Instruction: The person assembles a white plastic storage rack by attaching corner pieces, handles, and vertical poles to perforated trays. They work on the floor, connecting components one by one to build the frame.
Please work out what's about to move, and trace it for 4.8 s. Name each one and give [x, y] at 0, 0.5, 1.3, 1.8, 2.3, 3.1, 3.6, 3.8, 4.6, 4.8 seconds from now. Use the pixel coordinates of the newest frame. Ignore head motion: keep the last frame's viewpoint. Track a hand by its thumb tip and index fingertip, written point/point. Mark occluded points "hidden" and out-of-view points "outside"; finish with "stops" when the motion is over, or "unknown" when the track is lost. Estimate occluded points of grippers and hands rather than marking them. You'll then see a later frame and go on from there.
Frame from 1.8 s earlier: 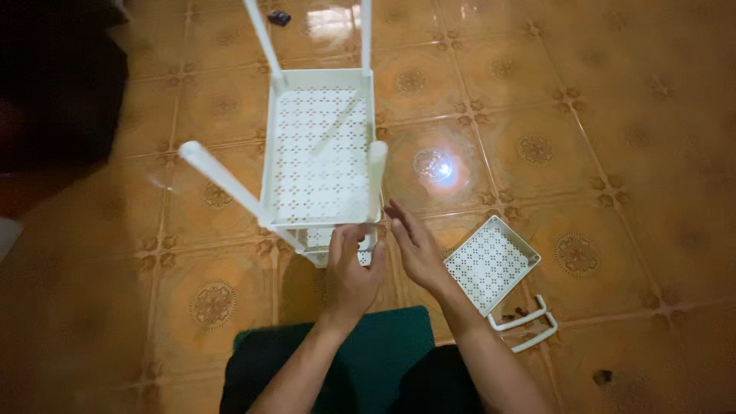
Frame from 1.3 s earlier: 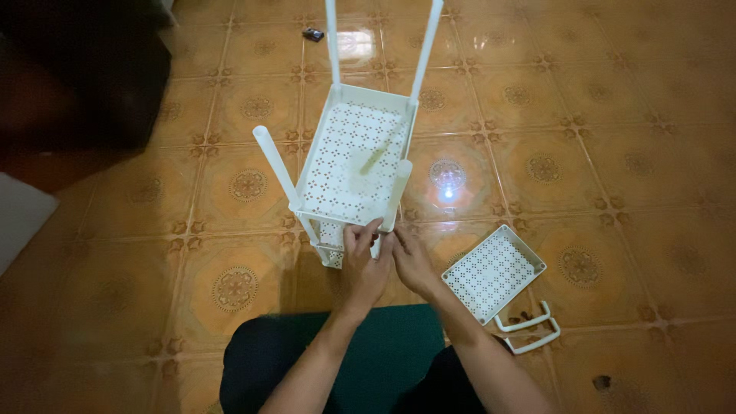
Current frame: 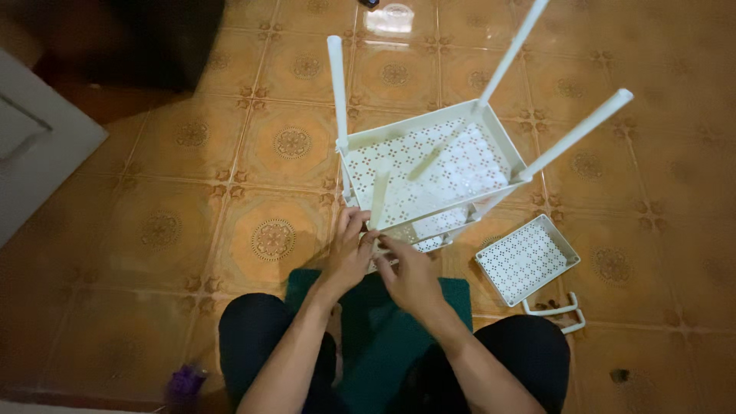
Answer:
white tiered storage rack: [428, 178] [439, 179] [441, 184] [440, 184] [439, 185] [441, 185] stops
white plastic pole: [575, 135] [592, 156] [598, 166] stops
white plastic pole: [512, 52] [532, 69] [539, 77] stops
left hand: [377, 228]/[372, 213] [380, 236]/[377, 218] [377, 239]/[375, 210] [379, 237]/[378, 215] [381, 235]/[374, 209] [376, 237]/[373, 220] [376, 237]/[376, 218] [372, 236]/[373, 217] [379, 234]/[374, 230] [371, 240]/[370, 226]
right hand: [376, 254]/[380, 235] [372, 231]/[379, 216] [375, 230]/[372, 223] [368, 228]/[378, 217] [371, 227]/[369, 212] [371, 227]/[368, 215] [369, 228]/[374, 213] [369, 225]/[375, 215] [375, 231]/[368, 212] [370, 227]/[371, 215]

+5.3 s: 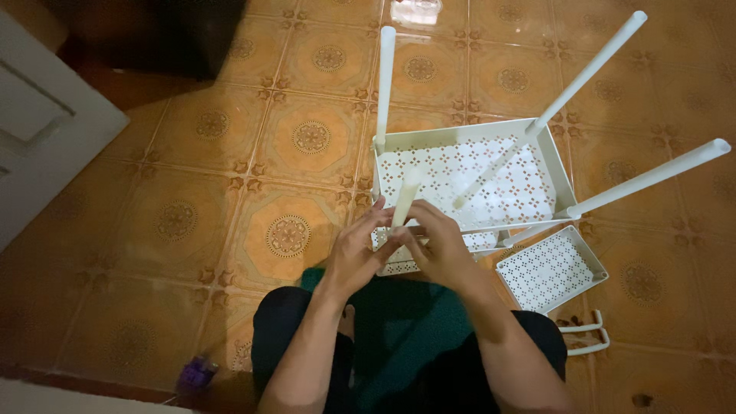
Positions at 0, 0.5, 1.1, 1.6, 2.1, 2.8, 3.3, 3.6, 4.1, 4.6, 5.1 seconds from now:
white tiered storage rack: [470, 186] [471, 187] [472, 185] [468, 185] [450, 187] stops
white plastic pole: [406, 200] [408, 197] [416, 181] [424, 192] [406, 175] [567, 267] [645, 297] [669, 284] [612, 272] [564, 299] [557, 300]
left hand: [403, 240]/[399, 220] [401, 240]/[398, 212] [401, 235]/[396, 208] [402, 235]/[392, 218] [405, 212]/[385, 177] [520, 269]/[501, 262] [645, 322]/[649, 288] [678, 310]/[676, 276] [607, 285]/[605, 275] [552, 308]/[550, 304] [541, 304]/[544, 304]
right hand: [398, 231]/[390, 215] [403, 225]/[392, 213] [396, 223]/[396, 197] [410, 217]/[405, 204] [446, 223]/[439, 201] [624, 272]/[634, 251] [654, 322]/[668, 295] [669, 324]/[683, 289] [606, 297]/[616, 283] [554, 311]/[558, 302] [544, 312]/[553, 304]

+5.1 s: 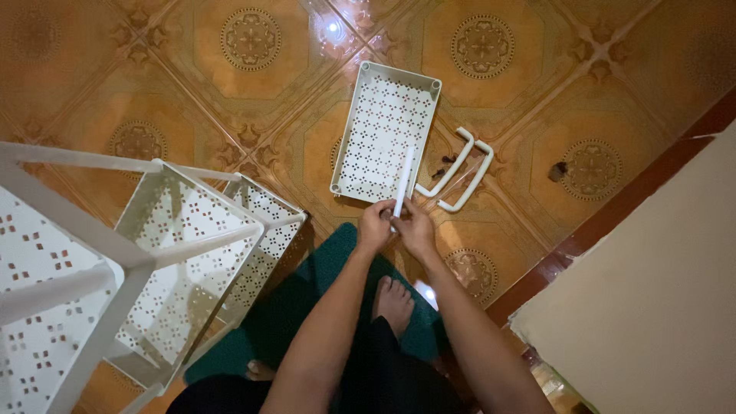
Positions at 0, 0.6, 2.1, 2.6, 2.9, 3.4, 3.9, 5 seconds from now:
white tiered storage rack: [138, 276] [138, 276] [55, 356] [67, 357] [71, 372] [73, 377] [77, 370] [79, 368]
white plastic pole: [404, 183] [399, 190] [354, 405] stops
white plastic pole: [55, 294] [55, 294] [164, 230] [197, 273] [203, 280] [210, 285] [209, 290] [211, 281]
left hand: [387, 211]/[393, 203] [379, 215]/[376, 205] outside outside outside outside outside outside
right hand: [393, 220]/[398, 198] [395, 222]/[406, 200] outside/[139, 397] outside outside outside outside outside

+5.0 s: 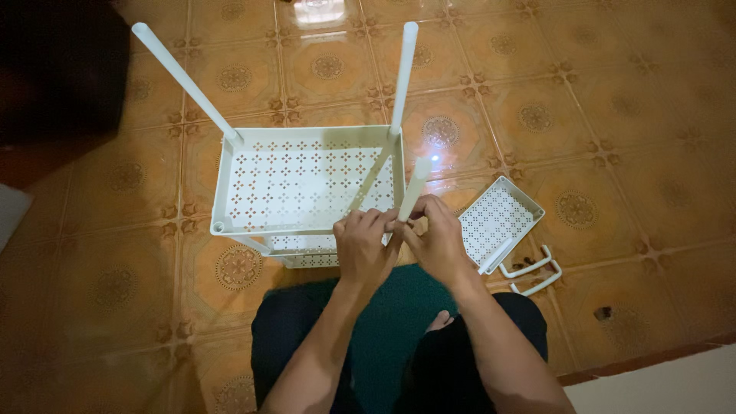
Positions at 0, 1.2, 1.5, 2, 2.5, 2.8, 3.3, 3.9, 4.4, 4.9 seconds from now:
white plastic pole: [414, 191] [417, 187] [416, 188] [416, 187] [420, 188] [416, 184] [412, 184] [409, 182] [419, 176] [478, 144]
left hand: [406, 227]/[396, 213] [407, 225]/[398, 211] [407, 222]/[396, 215] [406, 225]/[398, 212] [408, 221]/[398, 215] [406, 221]/[396, 211] [405, 224]/[396, 212] [404, 223]/[397, 215] [409, 222]/[398, 212] [433, 227]/[420, 206]
right hand: [396, 222]/[407, 210] [399, 218]/[403, 204] [402, 219]/[398, 204] [398, 218]/[405, 205] [397, 222]/[409, 205] [402, 217]/[401, 199] [395, 219]/[401, 206] [393, 219]/[409, 204] [408, 214]/[403, 196] [447, 204]/[477, 171]

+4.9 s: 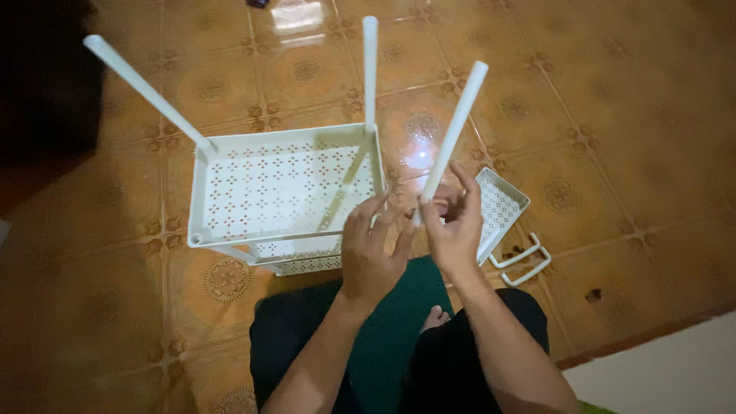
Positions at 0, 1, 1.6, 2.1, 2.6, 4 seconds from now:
white tiered storage rack: [290, 195] [290, 195] [290, 195] [290, 195] [290, 195] [275, 187]
white plastic pole: [452, 138] [524, 214] [481, 243] [477, 241] [493, 244] [493, 244]
white plastic pole: [370, 72] [370, 72] [370, 72] [370, 72] [370, 72] [379, 92]
left hand: [413, 226]/[399, 206] [515, 228]/[514, 225] [470, 258]/[467, 254] [465, 254]/[466, 248] [483, 234]/[479, 218] [364, 222]/[368, 185]
right hand: [426, 201]/[454, 166] [521, 230]/[526, 219] [471, 266]/[476, 255] [469, 262]/[470, 251] [484, 248]/[491, 230] [375, 149]/[377, 134]

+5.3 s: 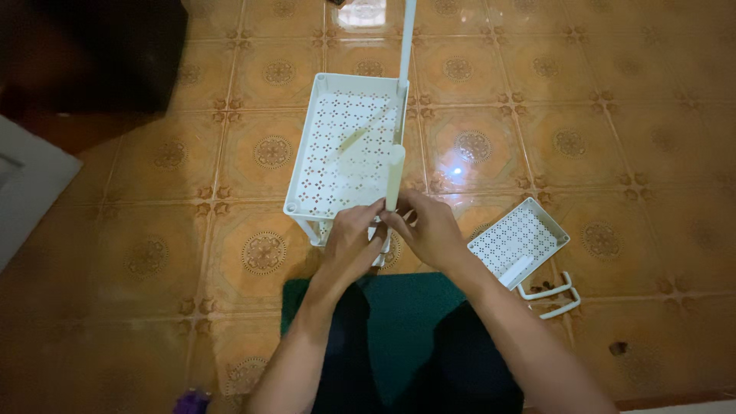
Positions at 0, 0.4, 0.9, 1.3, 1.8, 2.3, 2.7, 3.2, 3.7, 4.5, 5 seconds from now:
white plastic pole: [394, 178] [402, 179] [401, 181] [403, 178] [404, 182] [405, 178] [412, 176] [414, 170] [385, 175] [531, 198] [523, 234]
left hand: [382, 223]/[386, 197] [381, 232]/[392, 197] [398, 221]/[389, 199] [396, 220]/[394, 202] [406, 224]/[397, 202] [401, 222]/[394, 203] [402, 225]/[395, 205] [404, 225]/[396, 208] [399, 208]/[381, 187] [520, 228]/[514, 202] [529, 240]/[530, 222]
right hand: [385, 214]/[390, 202] [392, 214]/[391, 200] [392, 213]/[389, 197] [392, 214]/[398, 202] [392, 223]/[404, 193] [396, 216]/[396, 198] [392, 218]/[404, 194] [404, 208]/[396, 193] [434, 203]/[425, 194] [551, 201]/[578, 180] [531, 245]/[539, 229]

